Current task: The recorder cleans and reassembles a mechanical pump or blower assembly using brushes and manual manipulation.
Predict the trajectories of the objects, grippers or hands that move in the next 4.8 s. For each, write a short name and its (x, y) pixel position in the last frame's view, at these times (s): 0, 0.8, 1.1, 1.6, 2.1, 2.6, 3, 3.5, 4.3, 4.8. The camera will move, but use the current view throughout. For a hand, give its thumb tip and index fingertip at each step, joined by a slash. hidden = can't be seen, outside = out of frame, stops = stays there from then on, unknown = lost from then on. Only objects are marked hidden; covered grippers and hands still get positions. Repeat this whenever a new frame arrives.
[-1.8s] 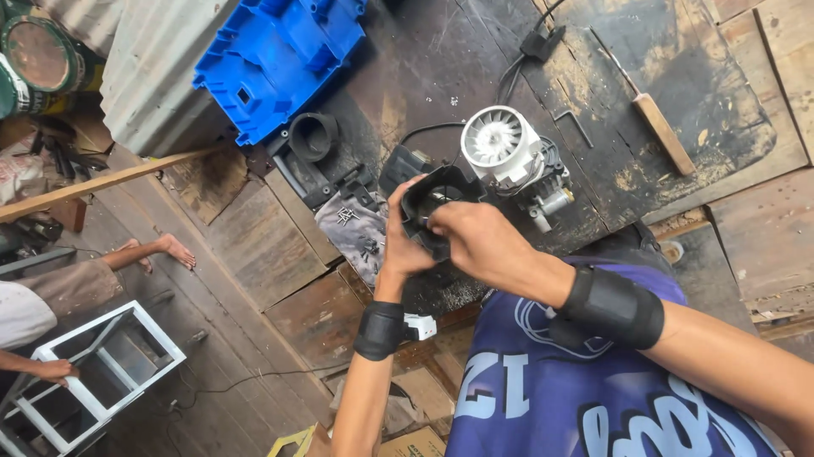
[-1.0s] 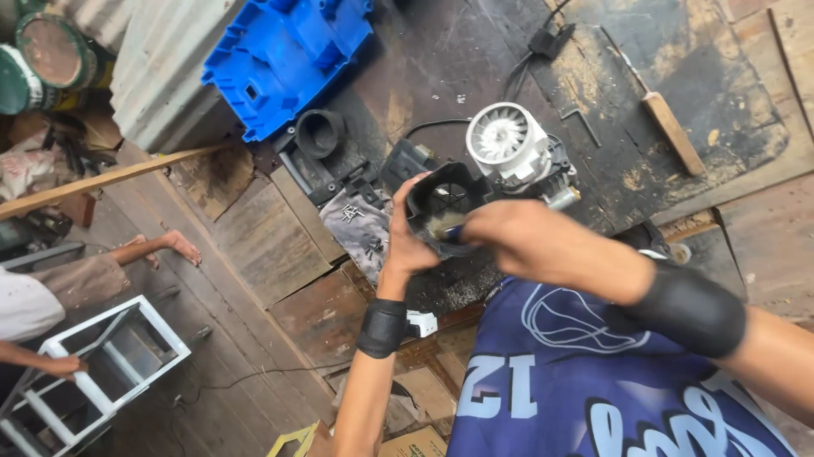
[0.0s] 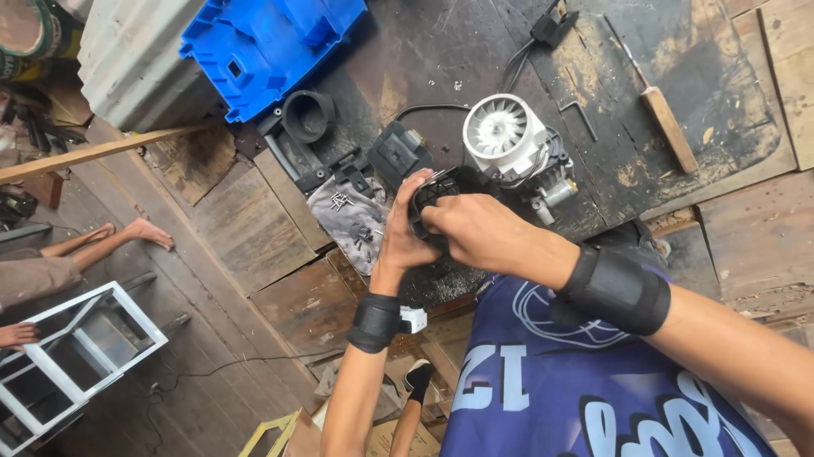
black plastic motor housing: (445, 196) (453, 191) (457, 205) (455, 197) (460, 190) (466, 187) (451, 183) (451, 175) (448, 172) (447, 182)
paintbrush with blue and yellow handle: hidden (456, 228) (485, 189) (475, 214) (465, 232) (509, 189) (512, 225) (490, 233) (503, 249) (514, 263)
left hand: (447, 233)/(419, 174) (456, 227)/(427, 173) (455, 231)/(425, 173) (458, 228)/(428, 172) (459, 231)/(435, 172) (460, 230)/(440, 175) (455, 208)/(448, 178) (447, 192)/(453, 179) (450, 195)/(462, 176) (449, 200)/(458, 174)
right hand: (463, 234)/(443, 220) (432, 229)/(449, 222) (466, 194)/(474, 187) (451, 220)/(455, 204) (448, 239)/(446, 230) (471, 210)/(463, 207) (467, 220)/(463, 195) (476, 244)/(473, 220) (514, 252)/(478, 217) (514, 239)/(479, 211)

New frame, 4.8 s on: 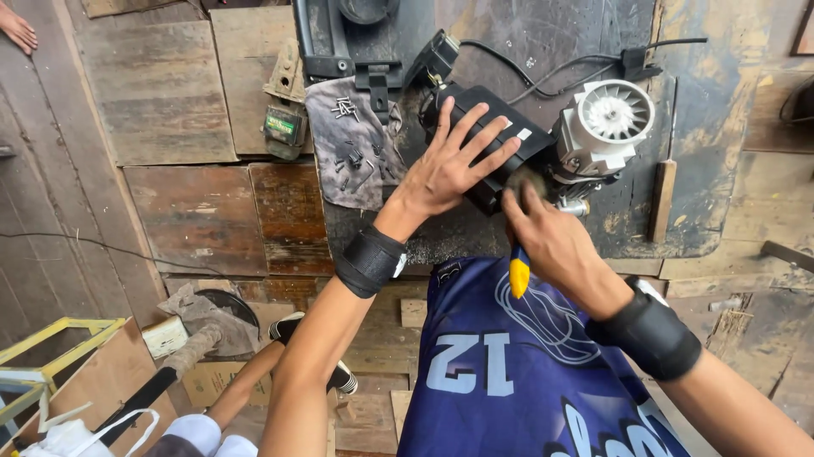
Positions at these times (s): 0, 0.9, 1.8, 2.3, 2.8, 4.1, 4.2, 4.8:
black plastic motor housing: (493, 142) (494, 144) (494, 143) (501, 144) (500, 162) (471, 169) (473, 165) (513, 149)
paintbrush with blue and yellow handle: (519, 248) (552, 200) (548, 207) (571, 200) (590, 186) (722, 139) (672, 87) (644, 67)
left hand: (476, 163)/(520, 138) (471, 174)/(516, 135) (465, 180)/(505, 132) (469, 182)/(498, 136) (485, 198)/(483, 136) (451, 207)/(471, 119) (452, 206)/(474, 117) (488, 184)/(518, 92)
right hand: (527, 225)/(509, 185) (524, 197)/(521, 177) (517, 195)/(511, 177) (532, 184)/(522, 169) (543, 170)/(527, 164) (670, 129)/(652, 103) (648, 121)/(633, 77) (590, 133)/(641, 64)

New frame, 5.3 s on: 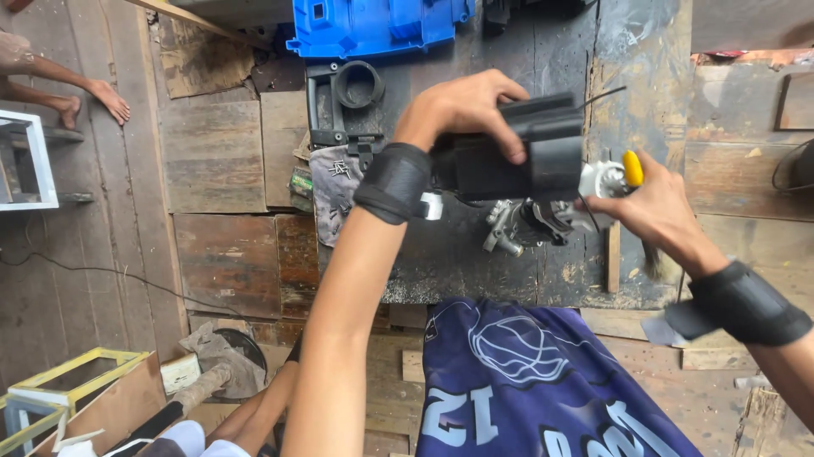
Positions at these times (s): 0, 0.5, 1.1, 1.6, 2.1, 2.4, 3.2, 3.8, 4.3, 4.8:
black plastic motor housing: (521, 150) (624, 217) (554, 217) (508, 217) (523, 210) (558, 197) (547, 194) (552, 212) (535, 213) (536, 209)
paintbrush with blue and yellow handle: (639, 190) (612, 306) (514, 293) (564, 260) (583, 236) (587, 247) (687, 298) (559, 303) (531, 293) (602, 283)
silver pump motor with white fan: (560, 209) (541, 239) (485, 154) (473, 174) stops
left hand: (513, 159)/(534, 117) (637, 223)/(626, 191) (544, 225)/(582, 224) (463, 232)/(541, 214) (496, 269)/(486, 175) (554, 264)/(535, 176) (526, 252)/(513, 168) (515, 261)/(532, 153) (510, 254)/(510, 162) (505, 256)/(501, 163)
right hand: (586, 203)/(623, 172) (630, 246)/(632, 240) (536, 246)/(537, 245) (522, 269)/(547, 239) (572, 241)/(564, 208) (568, 225)/(567, 237) (699, 302)/(696, 295) (563, 321)/(566, 310) (531, 303)/(541, 276) (576, 280)/(598, 262)

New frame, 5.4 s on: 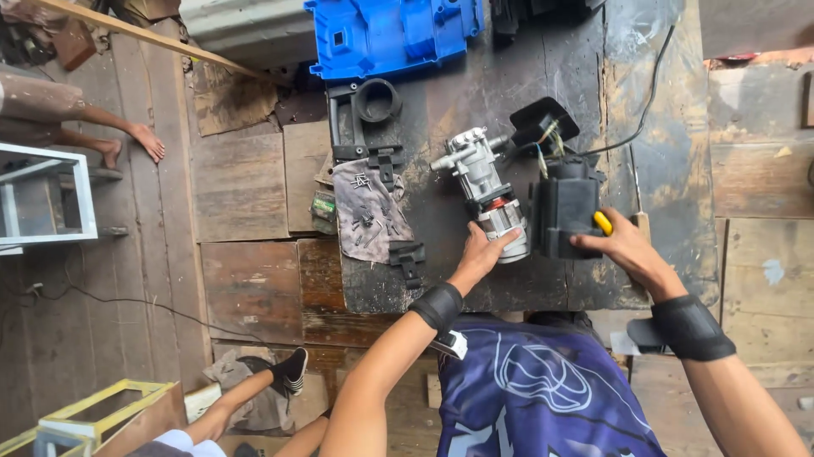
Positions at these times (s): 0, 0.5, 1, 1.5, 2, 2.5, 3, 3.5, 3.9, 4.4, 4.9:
black plastic motor housing: (567, 209) (567, 221) (548, 266) (563, 249) (543, 248) (548, 243) (554, 234) (550, 241) (542, 242) (536, 243) (533, 230)
paintbrush with blue and yellow handle: (604, 225) (606, 228) (616, 317) (626, 282) (612, 269) (618, 272) (613, 265) (619, 271) (613, 242) (590, 252) (531, 247)
silver pump motor with white fan: (485, 193) (493, 201) (468, 264) (486, 245) (455, 237) stops
left hand: (516, 232)/(482, 223) (521, 231)/(498, 221) (496, 246)/(474, 255) (511, 230)/(484, 241) (484, 224)/(463, 222) (551, 315)/(517, 263) (520, 283)/(516, 269) (520, 269)/(507, 288) (507, 261)/(501, 291) (506, 260)/(504, 292) (507, 254)/(502, 274)
right hand: (575, 242)/(601, 213) (570, 239)/(603, 216) (574, 239)/(573, 267) (571, 207)/(574, 244) (550, 199)/(556, 235) (552, 193)/(574, 237) (559, 185)/(569, 229) (560, 193)/(567, 236) (567, 199)/(600, 232) (585, 242)/(578, 241) (510, 245)/(528, 242)

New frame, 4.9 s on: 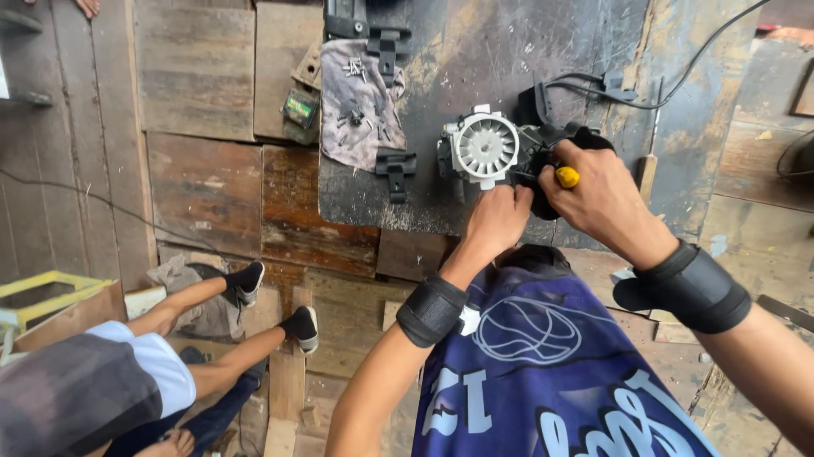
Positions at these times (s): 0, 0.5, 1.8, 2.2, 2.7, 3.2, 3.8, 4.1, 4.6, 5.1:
black plastic motor housing: (560, 163) (555, 170) (543, 170) (558, 163) (553, 167) (555, 169) (556, 162) (558, 160) (561, 155) (554, 162)
paintbrush with blue and yellow handle: (565, 175) (600, 166) (565, 187) (559, 183) (561, 193) (619, 186) (601, 203) (574, 187) (536, 189) (573, 184)
left hand: (527, 185)/(514, 208) (521, 188)/(510, 209) (509, 193)/(500, 215) (515, 191)/(508, 213) (515, 188)/(507, 210) (523, 185)/(511, 211) (515, 187)/(505, 211) stops
right hand: (542, 170)/(561, 170) (590, 150)/(586, 167) (556, 170)/(563, 186) (546, 170)/(554, 178) (552, 178)/(561, 179) (597, 183)/(609, 175) (583, 195)/(594, 182) (555, 186)/(567, 181) (527, 188)/(553, 195) (558, 169)/(569, 176)

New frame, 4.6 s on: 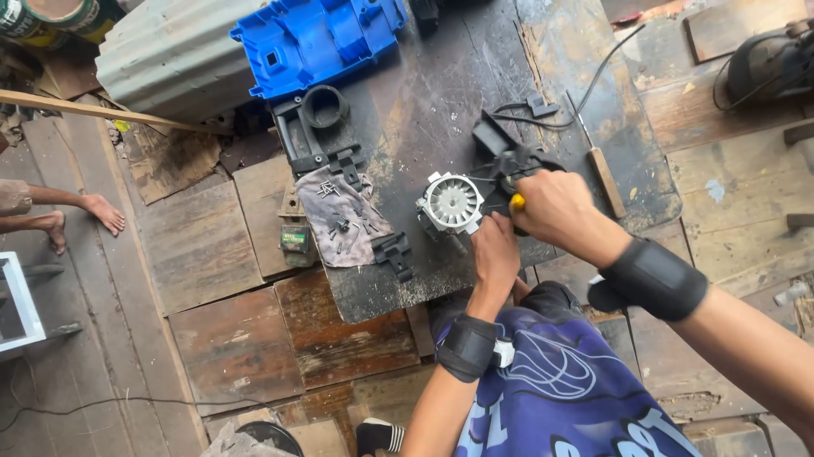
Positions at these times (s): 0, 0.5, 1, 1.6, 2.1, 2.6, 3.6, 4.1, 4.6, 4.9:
paintbrush with blue and yellow handle: (518, 202) (540, 183) (541, 174) (576, 183) (533, 225) (516, 212) (537, 241) (518, 208) (553, 249) (528, 194)
left hand: (501, 209)/(503, 228) (501, 209)/(502, 226) (506, 213)/(507, 232) (508, 214)/(507, 229) (509, 215)/(510, 227) (505, 214)/(508, 236) (516, 222)/(516, 232) (506, 216)/(506, 240) stops
right hand: (510, 204)/(533, 200) (523, 177)/(534, 179) (537, 170)/(534, 176) (581, 170)/(566, 176) (530, 242)/(518, 207) (515, 215)/(511, 184) (539, 262)/(522, 218) (514, 211)/(523, 188) (542, 270)/(545, 235) (519, 201)/(524, 173)

